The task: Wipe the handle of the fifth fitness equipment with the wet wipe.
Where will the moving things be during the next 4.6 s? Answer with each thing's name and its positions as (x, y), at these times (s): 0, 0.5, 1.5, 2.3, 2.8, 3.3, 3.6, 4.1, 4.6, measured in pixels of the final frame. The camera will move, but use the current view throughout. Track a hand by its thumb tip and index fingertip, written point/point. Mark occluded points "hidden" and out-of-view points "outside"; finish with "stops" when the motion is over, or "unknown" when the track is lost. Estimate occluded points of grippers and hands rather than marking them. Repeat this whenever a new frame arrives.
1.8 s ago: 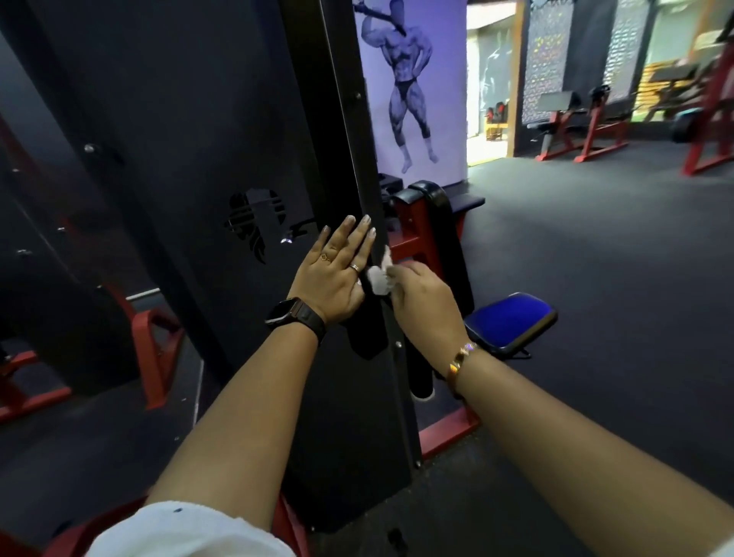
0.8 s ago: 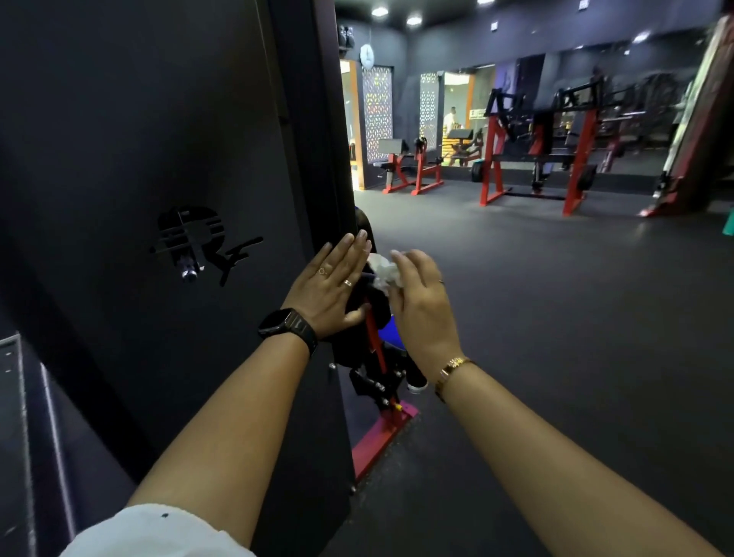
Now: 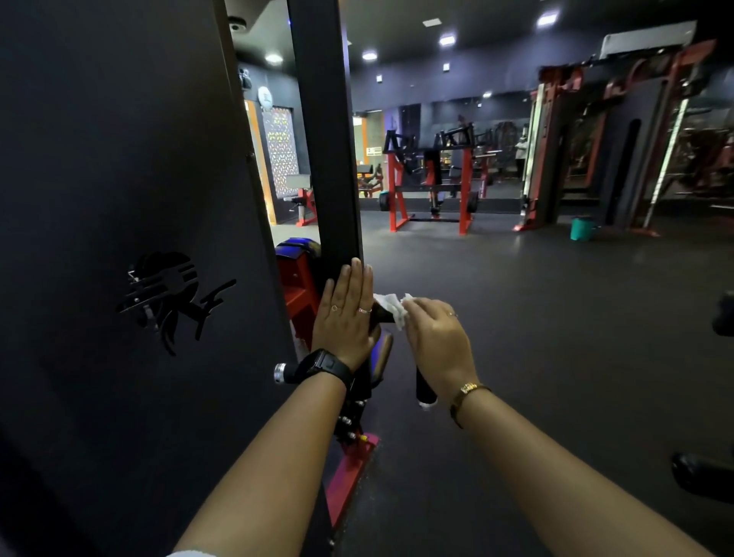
white wet wipe: (393, 307) (403, 300) (431, 320) (427, 343) (432, 331) (411, 365) (414, 420) (405, 403) (436, 426)
left hand: (372, 318)/(362, 260) (373, 322)/(362, 263) (432, 322)/(439, 284) (431, 306)/(437, 271) (434, 309)/(439, 275) stops
right hand: (407, 323)/(406, 300) (415, 318)/(418, 305) (435, 340)/(438, 326) (419, 357)/(421, 348) (420, 347)/(425, 337) (419, 365)/(417, 358) (423, 437)/(416, 427) (406, 422)/(405, 396) (436, 428)/(430, 425)

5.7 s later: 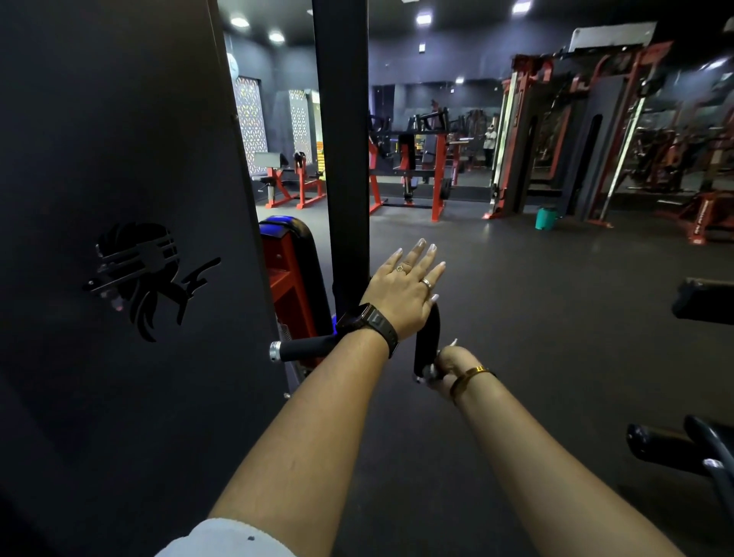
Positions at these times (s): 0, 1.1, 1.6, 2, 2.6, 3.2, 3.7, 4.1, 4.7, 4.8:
white wet wipe: (434, 372) (395, 288) (375, 279) (388, 270) (400, 285) (377, 271) (374, 296) (379, 282) (393, 287) (406, 316)
left hand: (437, 291)/(443, 254) (379, 298)/(408, 257) (368, 295)/(356, 240) (371, 307)/(357, 245) (367, 310)/(353, 243) (369, 307)/(352, 241) (369, 302)/(355, 248) (368, 310)/(355, 250) stops
right hand: (439, 357)/(429, 354) (402, 303)/(403, 278) (366, 306)/(368, 270) (402, 308)/(391, 282) (403, 308)/(403, 280) (384, 304)/(376, 275) (383, 295)/(379, 270) (385, 287)/(384, 275) (420, 326)/(400, 302) (436, 344)/(416, 319)

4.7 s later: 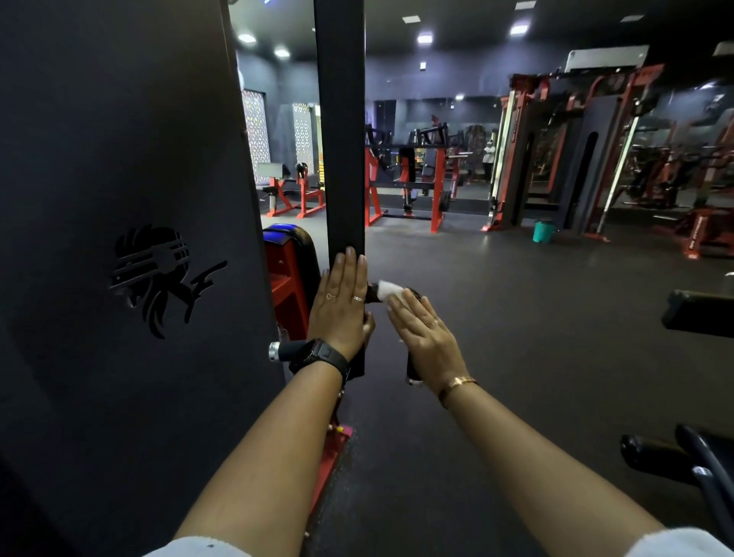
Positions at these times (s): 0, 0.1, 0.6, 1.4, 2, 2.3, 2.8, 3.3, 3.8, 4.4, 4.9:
white wet wipe: (389, 292) (402, 320) (394, 364) (425, 382) (332, 378) (293, 361) (255, 368) (253, 373) (287, 352) (299, 343) (309, 336)
left hand: (363, 314)/(355, 254) (362, 314)/(355, 253) (360, 313)/(355, 252) (360, 317)/(353, 265) (258, 350)/(240, 344) (236, 347)/(270, 348) (216, 345)/(259, 345) (217, 340)/(263, 341) (247, 332)/(282, 336) (277, 334)/(289, 334) (278, 336)/(289, 330)
right hand: (415, 329)/(396, 306) (429, 347)/(410, 322) (411, 383)/(395, 369) (419, 383)/(410, 371) (338, 374)/(325, 362) (294, 363)/(293, 352) (252, 368)/(263, 347) (253, 368)/(262, 354) (290, 389)/(292, 350) (292, 382)/(293, 345) (311, 382)/(305, 346)

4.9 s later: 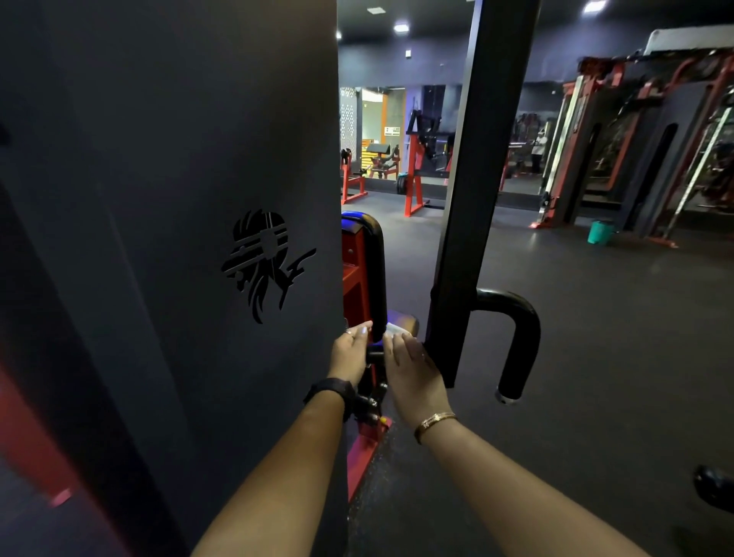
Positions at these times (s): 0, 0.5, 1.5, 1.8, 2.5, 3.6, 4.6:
white wet wipe: (396, 332) (403, 331) (365, 348) (354, 353) hidden (390, 354) (365, 369)
left hand: (362, 329)/(372, 323) (378, 369)/(385, 317) (321, 338)/(331, 329) (320, 342)/(334, 332) (318, 344)/(343, 335) (359, 333)/(365, 322) (358, 336)/(348, 323)
right hand: (397, 380)/(391, 342) (410, 377)/(409, 337) (362, 352)/(365, 338) (363, 363)/(343, 325) (352, 361)/(325, 345) (407, 370)/(399, 344) (366, 358)/(362, 356)

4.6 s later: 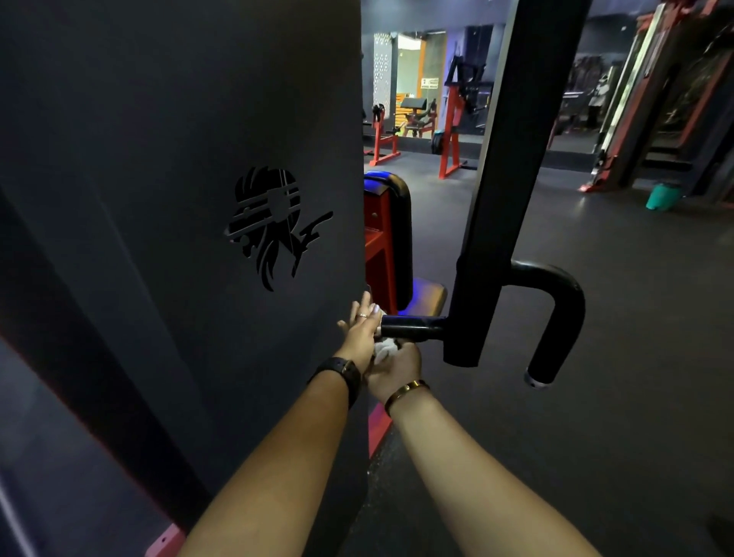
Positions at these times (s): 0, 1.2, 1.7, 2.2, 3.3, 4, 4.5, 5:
white wet wipe: (383, 342) hidden (378, 318) hidden hidden hidden (398, 333) (381, 318)
left hand: (377, 307)/(367, 293) (378, 308)/(382, 292) (375, 303)/(383, 288) (330, 298)/(370, 301) (348, 296)/(383, 295) (350, 292)/(365, 291) (348, 292)/(363, 290) (331, 300)/(357, 297)
right hand: (385, 331)/(380, 328) (377, 323)/(382, 315) (390, 328)/(388, 305) (364, 325)/(363, 314) (403, 337)/(393, 308) (374, 310)/(375, 310) (374, 298)/(386, 310) (372, 288)/(377, 294)

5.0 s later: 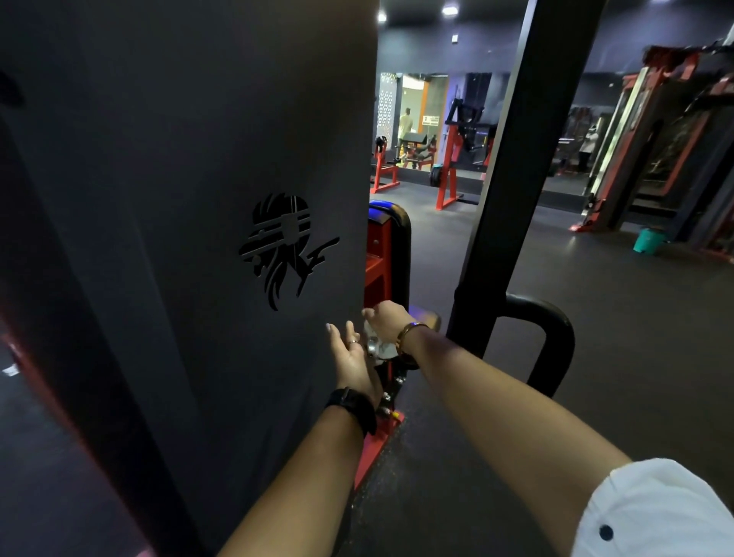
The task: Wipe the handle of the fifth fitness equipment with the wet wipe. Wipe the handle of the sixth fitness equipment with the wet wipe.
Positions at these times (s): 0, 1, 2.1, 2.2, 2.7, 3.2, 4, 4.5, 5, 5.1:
white wet wipe: (378, 343) (385, 305) (427, 328) (413, 331) (360, 343) (366, 337) (375, 327) (417, 374) (641, 462) (693, 481)
left hand: (332, 323)/(356, 321) (335, 330)/(369, 326) (346, 326)/(378, 323) (347, 327)/(379, 325) (320, 329)/(355, 326) (329, 318)/(365, 314) (371, 318)/(369, 307) (415, 345)/(421, 347) (625, 440)/(625, 419) (680, 458)/(680, 436)
right hand: (371, 313)/(375, 319) (387, 311)/(389, 299) (419, 359)/(411, 344) (397, 348)/(389, 334) (369, 332)/(352, 326) (401, 339)/(399, 350) (379, 328)/(382, 308) (426, 370)/(421, 347) (680, 465)/(666, 426) outside

